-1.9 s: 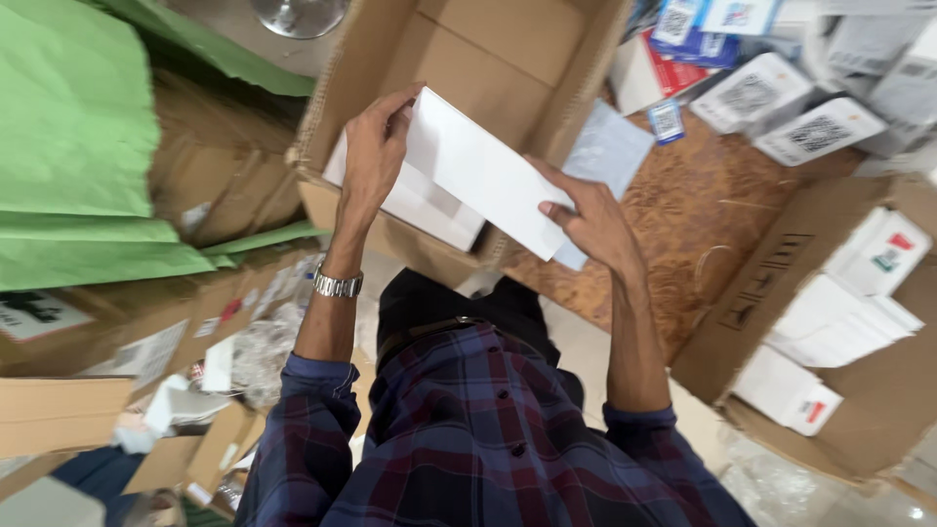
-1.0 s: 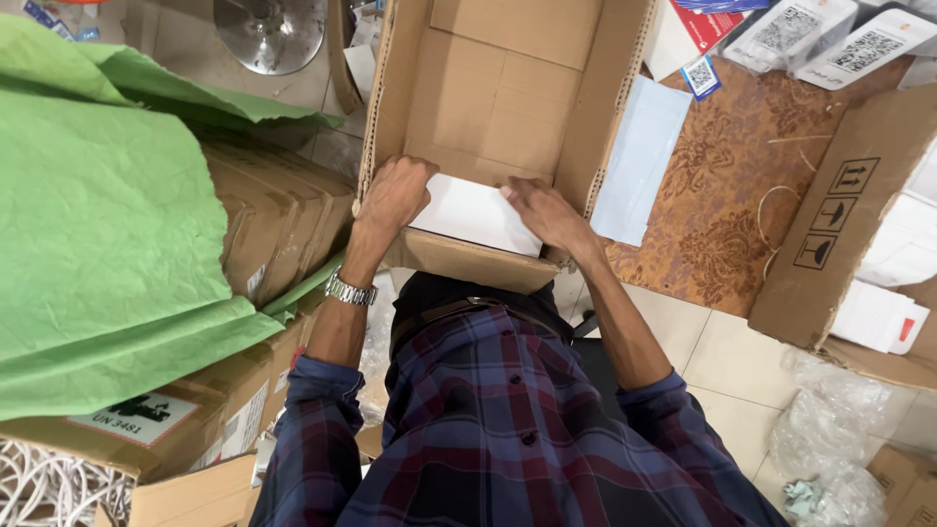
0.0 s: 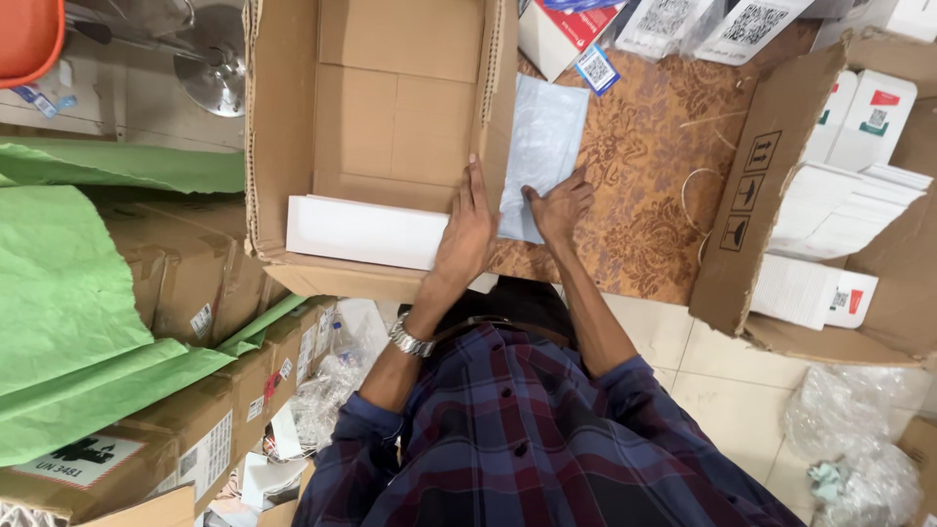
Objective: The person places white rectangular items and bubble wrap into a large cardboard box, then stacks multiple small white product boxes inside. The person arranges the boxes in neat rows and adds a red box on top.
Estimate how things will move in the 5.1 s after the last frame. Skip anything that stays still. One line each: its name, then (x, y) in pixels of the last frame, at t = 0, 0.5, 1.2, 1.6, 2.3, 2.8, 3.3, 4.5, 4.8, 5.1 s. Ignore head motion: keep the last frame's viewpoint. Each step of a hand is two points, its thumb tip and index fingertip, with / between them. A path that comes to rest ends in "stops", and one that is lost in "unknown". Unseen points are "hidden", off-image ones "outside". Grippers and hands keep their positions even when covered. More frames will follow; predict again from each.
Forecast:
large open cardboard box: (384, 132) (378, 131) (372, 135) (364, 112) stops
pale blue plastic mailers: (542, 154) (516, 153) (664, 182) (579, 179) (400, 190) (393, 222) (392, 209) (366, 224) stops
bunch of blue QR stickers: (583, 4) (583, 4) (583, 4) (583, 4) (583, 4) (583, 4) (583, 4) outside outside (621, 16)
left hand: (500, 210)/(470, 157) (488, 212)/(476, 156) (507, 240)/(506, 184) (550, 237)/(524, 189) (374, 258)/(357, 232) (371, 250)/(356, 239) (374, 234)/(363, 250) outside outside (614, 53)/outside
right hand: (524, 191)/(586, 169) (517, 166)/(540, 163) (705, 197)/(694, 184) (627, 181)/(610, 167) (410, 184)/(387, 147) (395, 226)/(373, 183) (406, 240)/(399, 172) outside outside (631, 47)/outside

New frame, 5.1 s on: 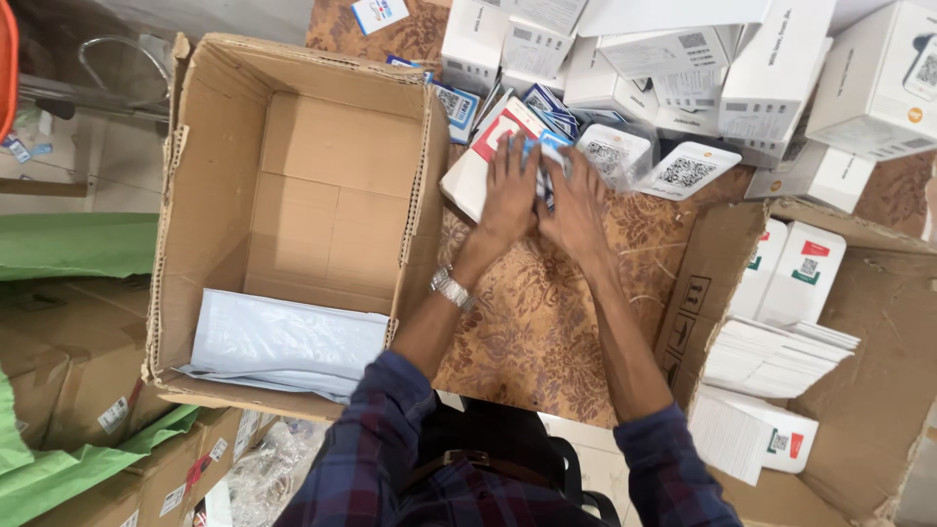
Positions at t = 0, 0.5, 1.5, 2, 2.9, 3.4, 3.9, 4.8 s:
bunch of blue QR stickers: (546, 158) (578, 270) stops
small red and white box: (483, 158) (480, 163) (519, 293) (530, 353) (530, 383) (532, 370) (531, 351) (629, 396)
left hand: (532, 200)/(534, 141) (531, 190)/(511, 120) (534, 318)/(496, 248) (481, 323)/(522, 332) (505, 343)/(504, 316) (510, 325)/(505, 310) (509, 304)/(513, 293) (538, 287)/(549, 274)
right hand: (541, 204)/(546, 156) (542, 170)/(549, 140) (557, 318)/(561, 298) (564, 350)/(562, 319) (553, 356)/(550, 335) (550, 340)/(550, 328) (548, 325)/(551, 314) (642, 237)/(665, 216)

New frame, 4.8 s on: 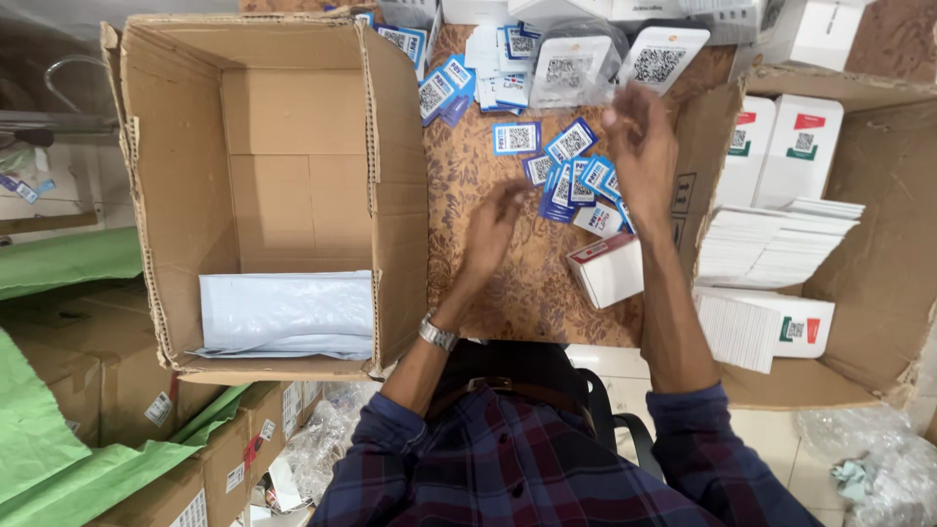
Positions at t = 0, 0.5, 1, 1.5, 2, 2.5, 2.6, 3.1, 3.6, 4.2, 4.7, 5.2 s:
white product box: (408, 10) outside outside (475, 190) (491, 225) (473, 250) (471, 254) (473, 289) (331, 358) (150, 102) (140, 82) (70, 83)
white product box: hidden hidden outside (607, 241) (680, 251) (544, 214) (531, 213) (557, 205) (536, 216) (293, 226) (176, 181) (169, 138)
white folded QR standee: hidden hidden outside (548, 213) (619, 143) stops
left hand: (518, 196)/(528, 181) outside outside (454, 209)/(423, 192) (468, 259)/(448, 241) (466, 284)/(440, 268) (466, 285)/(441, 270) (478, 323)/(431, 273) (334, 365)/(289, 311) (221, 123)/(212, 51) (165, 99)/(165, 59) (123, 123)/(92, 86)

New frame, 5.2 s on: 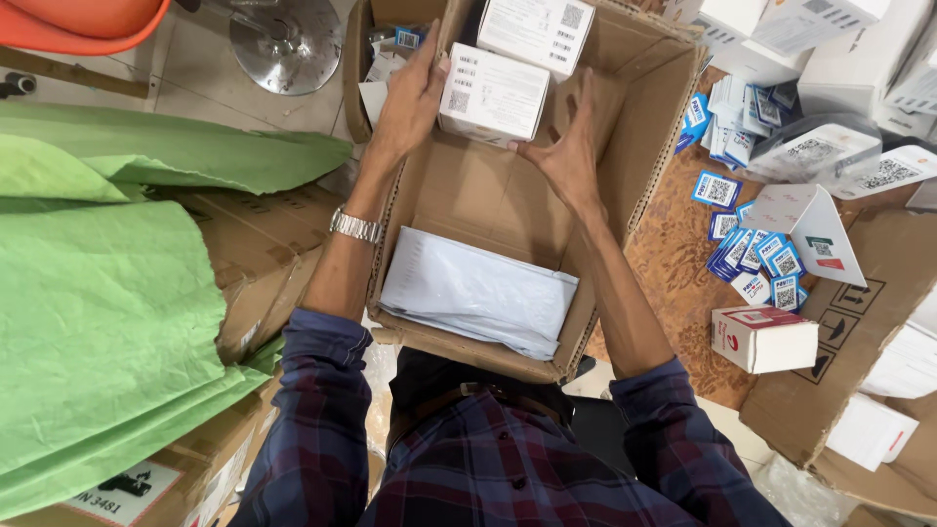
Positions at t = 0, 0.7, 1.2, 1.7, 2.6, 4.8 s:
white product box: hidden hidden hidden (842, 49) (480, 171) (475, 160)
left hand: (446, 62)/(429, 13) (488, 122)/(448, 12) (487, 116)/(476, 31) (485, 118)/(468, 42) (432, 152)/(419, 112) (483, 196)/(501, 146)
right hand: (506, 150)/(586, 70) (494, 155)/(528, 80) unknown

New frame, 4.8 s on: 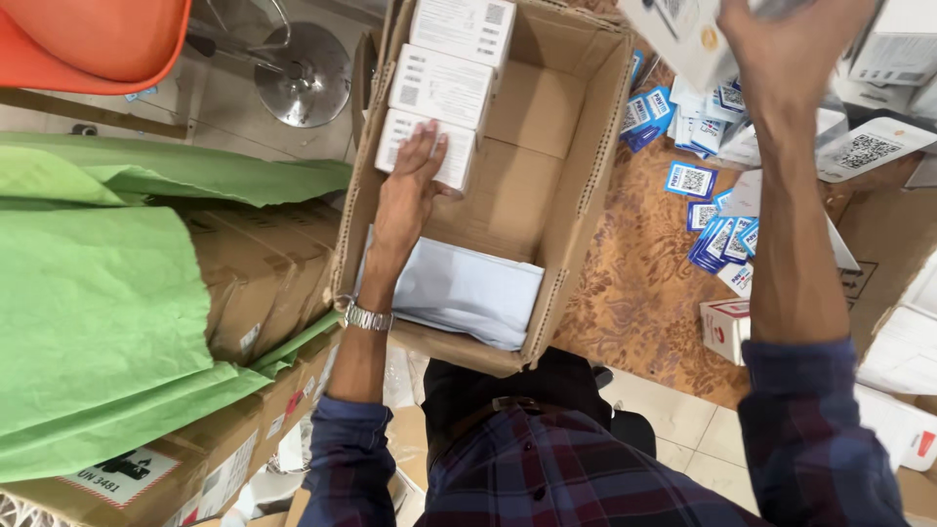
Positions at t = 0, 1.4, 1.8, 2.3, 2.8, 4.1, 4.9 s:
white product box: hidden (462, 216) (422, 209) (420, 210) (425, 202) stops
white product box: hidden hidden hidden hidden hidden outside (801, 286)
white product box: hidden hidden hidden hidden hidden outside (671, 260)
left hand: (436, 184)/(446, 135) (394, 166)/(428, 138) (359, 152)/(373, 125) (373, 149)/(372, 119) (584, 204)/(593, 156) (875, 6)/outside (668, 296)/(696, 234)

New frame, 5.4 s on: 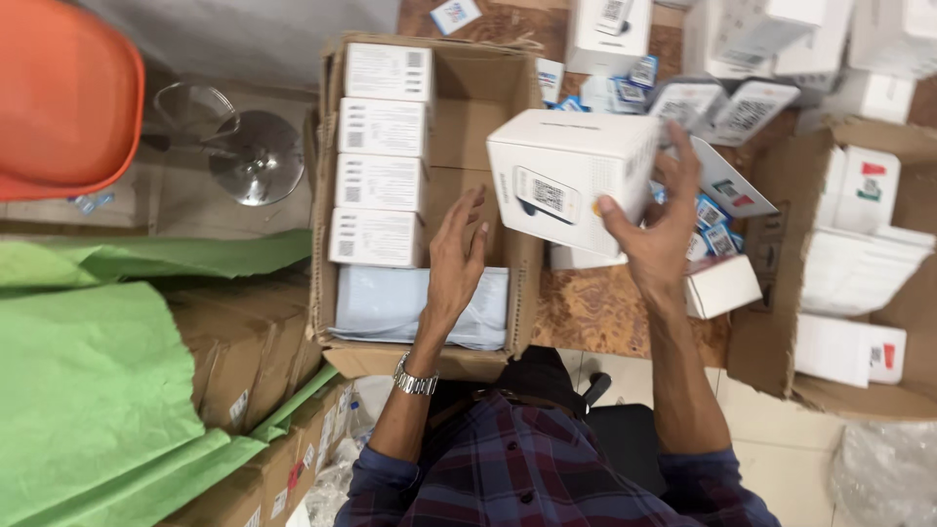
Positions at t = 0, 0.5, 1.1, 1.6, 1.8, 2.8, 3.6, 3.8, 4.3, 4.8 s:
white product box: (571, 179) (468, 119) (460, 89) (470, 121) (466, 119) (479, 78) (480, 88) stops
white product box: (583, 256) (583, 256) (583, 256) (583, 256) (583, 256) (575, 226) (642, 217) (600, 209) (481, 206) (474, 162)
left hand: (489, 227)/(481, 185) (499, 202)/(448, 142) (462, 156)/(439, 95) (461, 171)/(445, 110) (449, 166)/(458, 110) (485, 164)/(505, 119) (519, 215)/(524, 169) (542, 255)/(551, 196) (483, 248)/(448, 176) (478, 175)/(452, 123)
right hand: (598, 200)/(664, 130) (463, 122)/(496, 60) (482, 115)/(496, 73) (489, 171)/(514, 142) (484, 178)/(496, 104) (574, 222)/(597, 181) (674, 217)/(691, 183) (680, 176)/(649, 172) (522, 196)/(519, 173) (490, 190)/(516, 146)

